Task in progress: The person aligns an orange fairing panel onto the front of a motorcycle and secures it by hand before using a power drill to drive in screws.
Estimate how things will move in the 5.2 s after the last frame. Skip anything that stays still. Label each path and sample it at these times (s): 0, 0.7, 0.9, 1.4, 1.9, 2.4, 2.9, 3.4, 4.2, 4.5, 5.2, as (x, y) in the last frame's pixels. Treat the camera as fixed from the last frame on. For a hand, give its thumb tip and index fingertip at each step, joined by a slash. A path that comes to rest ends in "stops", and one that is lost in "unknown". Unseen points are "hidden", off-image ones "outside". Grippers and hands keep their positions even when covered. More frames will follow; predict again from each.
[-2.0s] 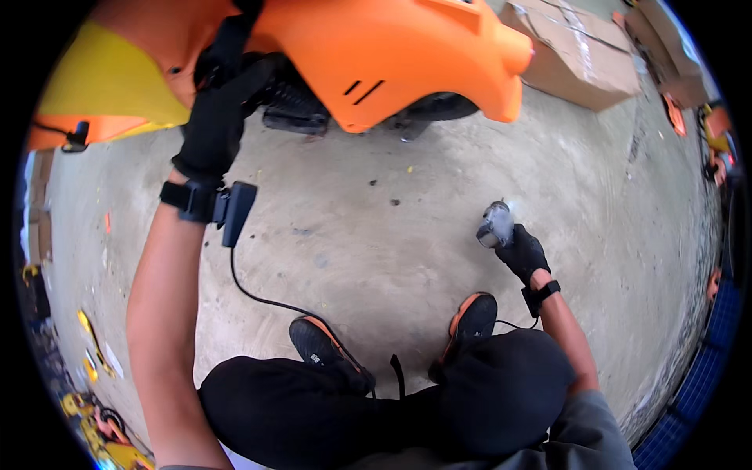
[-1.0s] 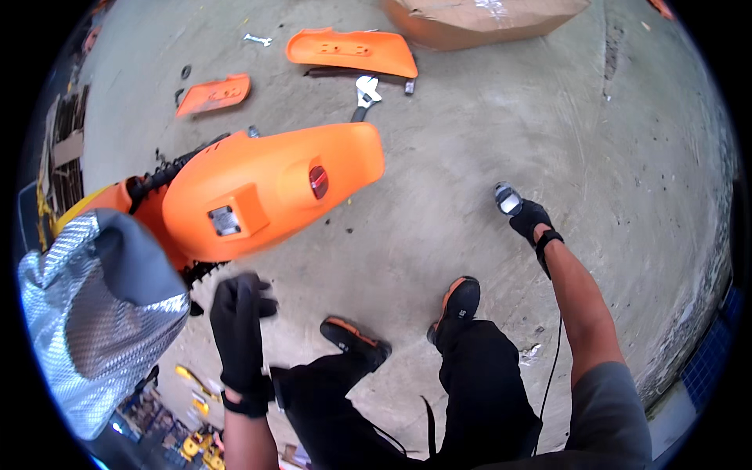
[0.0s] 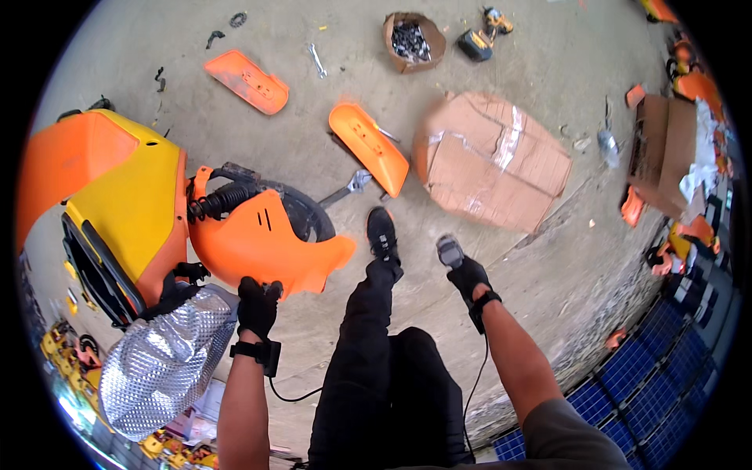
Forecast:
grey cordless impact driver: (451, 253) (286, 51) (273, 58) (312, 32) (326, 34) (312, 70) stops
pale orange fairing panel: (247, 81) (247, 81) (247, 81) (247, 81) (247, 81) (247, 81) (247, 81) (247, 81) (247, 81) (252, 87) (213, 61)
bright orange fairing panel: (369, 147) (369, 147) (369, 147) (369, 147) (369, 147) (369, 147) (361, 140) (327, 142) (378, 161) stops
left hand: (279, 286)/(260, 289) (298, 280)/(277, 276) (307, 286)/(286, 279) (293, 297)/(278, 296) (297, 311)/(268, 311) (268, 281)/(258, 285) (265, 278)/(264, 292) (263, 271)/(255, 284) (269, 277)/(261, 284) (272, 280)/(265, 288) (260, 269)/(243, 279)
right hand: (452, 271)/(454, 264) (370, 61)/(372, 42) (340, 58)/(345, 47) (355, 35)/(347, 27) (360, 36)/(358, 17) (310, 82)/(315, 72) (329, 91)/(321, 97) (303, 91)/(290, 95) (270, 63)/(276, 52) (274, 77)/(276, 73) (214, 19)/(213, 28)

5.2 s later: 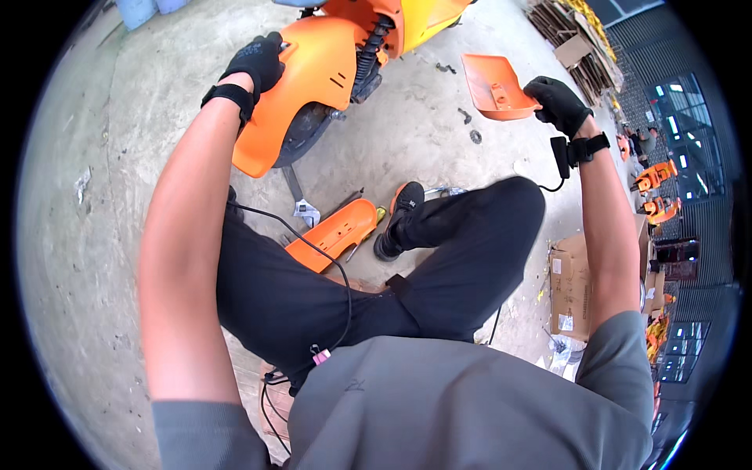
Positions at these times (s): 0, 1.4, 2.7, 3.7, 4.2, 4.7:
pale orange fairing panel: (498, 89) (420, 74) (399, 74) stops
left hand: (278, 64)/(278, 43) (363, 144)/(354, 134) (333, 122)/(322, 136) (339, 117)/(322, 107) (335, 120)/(321, 112) (333, 121)/(316, 115)
right hand: (532, 99)/(524, 97) (412, 86)/(405, 106) (367, 99)/(367, 99) (358, 95)/(363, 91) (360, 96)/(362, 94) (358, 97)/(358, 96)

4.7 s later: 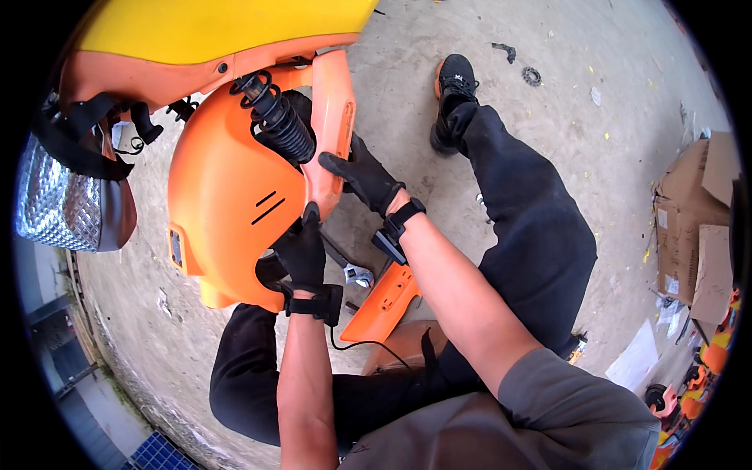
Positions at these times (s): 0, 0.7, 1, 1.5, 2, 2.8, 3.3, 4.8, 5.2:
pale orange fairing panel: (331, 129) (331, 130) (331, 131) (330, 133) (328, 136) (318, 129) (311, 124) stops
left hand: (314, 208)/(294, 203) (312, 203)/(294, 202) (314, 204)/(294, 200) (313, 209)/(296, 204) (310, 199)/(290, 189) (287, 207)/(290, 212) (293, 217)/(291, 221) (288, 212)/(297, 225) (293, 212)/(297, 218)
right hand: (324, 157)/(334, 132) (316, 175)/(325, 144) (316, 170)/(325, 143) (314, 169)/(318, 145) (371, 166)/(371, 178) (338, 168)/(338, 143) (323, 175)/(326, 155) (322, 179)/(322, 161) (318, 181)/(322, 164)

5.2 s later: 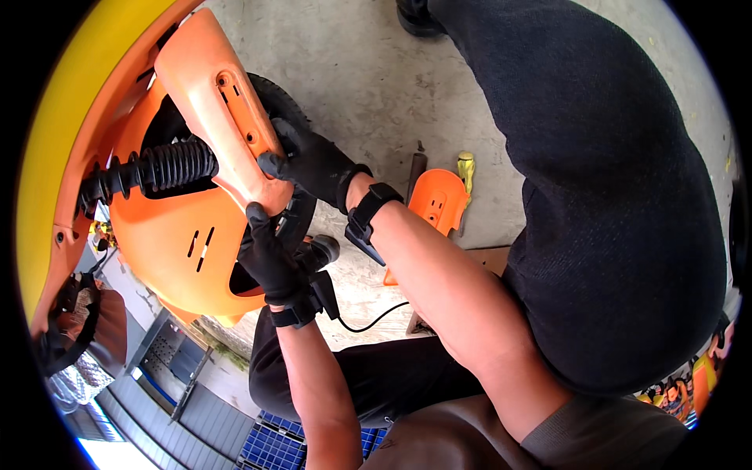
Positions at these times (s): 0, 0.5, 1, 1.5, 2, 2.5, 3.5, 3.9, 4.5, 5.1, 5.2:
pale orange fairing panel: (223, 112) (222, 111) (223, 111) (222, 111) (224, 108) (228, 108) (256, 147) (248, 148) (239, 118) (231, 108) (233, 107)
left hand: (252, 210)/(266, 205) (246, 204)/(262, 195) (247, 204)/(264, 202) (251, 203)/(273, 222) (250, 203)/(273, 210) (257, 200)/(276, 212) (253, 189)/(250, 185) (246, 189)/(252, 191) (253, 187)/(243, 176) (250, 198)/(245, 185) (251, 195)/(247, 184)
right hand: (261, 163)/(269, 131) (261, 163)/(265, 128) (261, 164)/(266, 127) (261, 163)/(264, 132) (264, 161)/(265, 134) (266, 155)/(272, 144) (420, 142)/(422, 133) (509, 98)/(517, 82) (425, 71)/(425, 62) (280, 122)/(277, 121) (306, 97)/(305, 92)

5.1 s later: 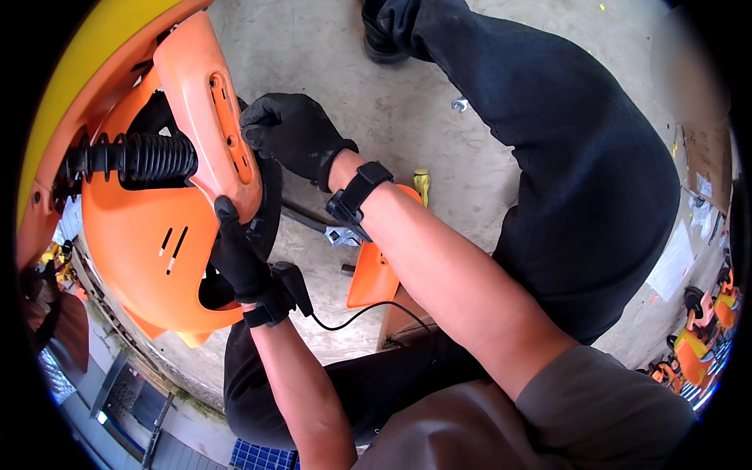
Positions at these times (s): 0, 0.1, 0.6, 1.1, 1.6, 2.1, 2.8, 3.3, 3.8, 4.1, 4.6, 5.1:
small dark screw: hidden hidden hidden (361, 140) (240, 123) (230, 139) stops
right hand: (257, 131)/(253, 129) (280, 110)/(280, 106) (375, 145)/(376, 136) (364, 149)/(362, 148) (250, 134)/(249, 126) (245, 136)/(243, 127) (245, 136)/(244, 131) (243, 137)/(242, 131) (241, 137)/(242, 131) (248, 137)/(244, 131) stops

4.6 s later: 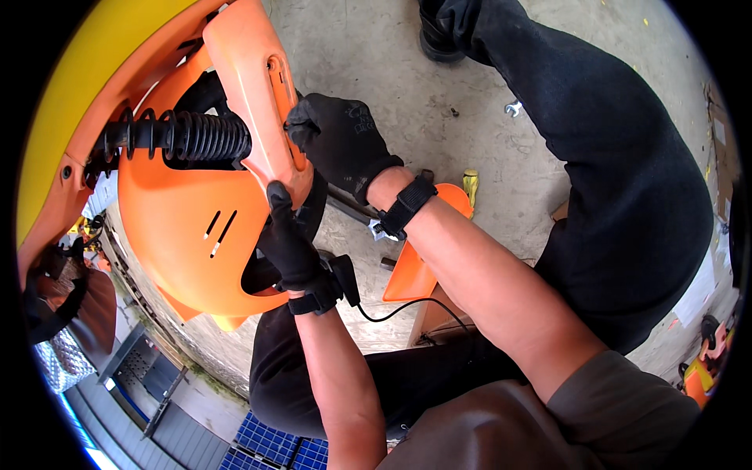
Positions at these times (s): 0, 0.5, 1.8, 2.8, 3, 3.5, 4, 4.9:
small dark screw: (286, 126) (286, 125) (286, 125) (284, 126) (283, 125) (290, 116) (296, 107) (296, 105)
left hand: (275, 189)/(264, 184) (276, 190)/(271, 184) (276, 188)/(268, 185) (269, 189)/(266, 185) (271, 192)/(277, 185) (270, 195)/(281, 198) (266, 190)/(278, 188) (267, 195)/(284, 197)
right hand: (302, 127)/(301, 122) (300, 125)/(304, 122) (295, 121)/(301, 123) (299, 124)/(299, 121) (295, 118)/(298, 116) (297, 121)/(298, 118) (305, 113)/(307, 104) (303, 110)/(295, 107)

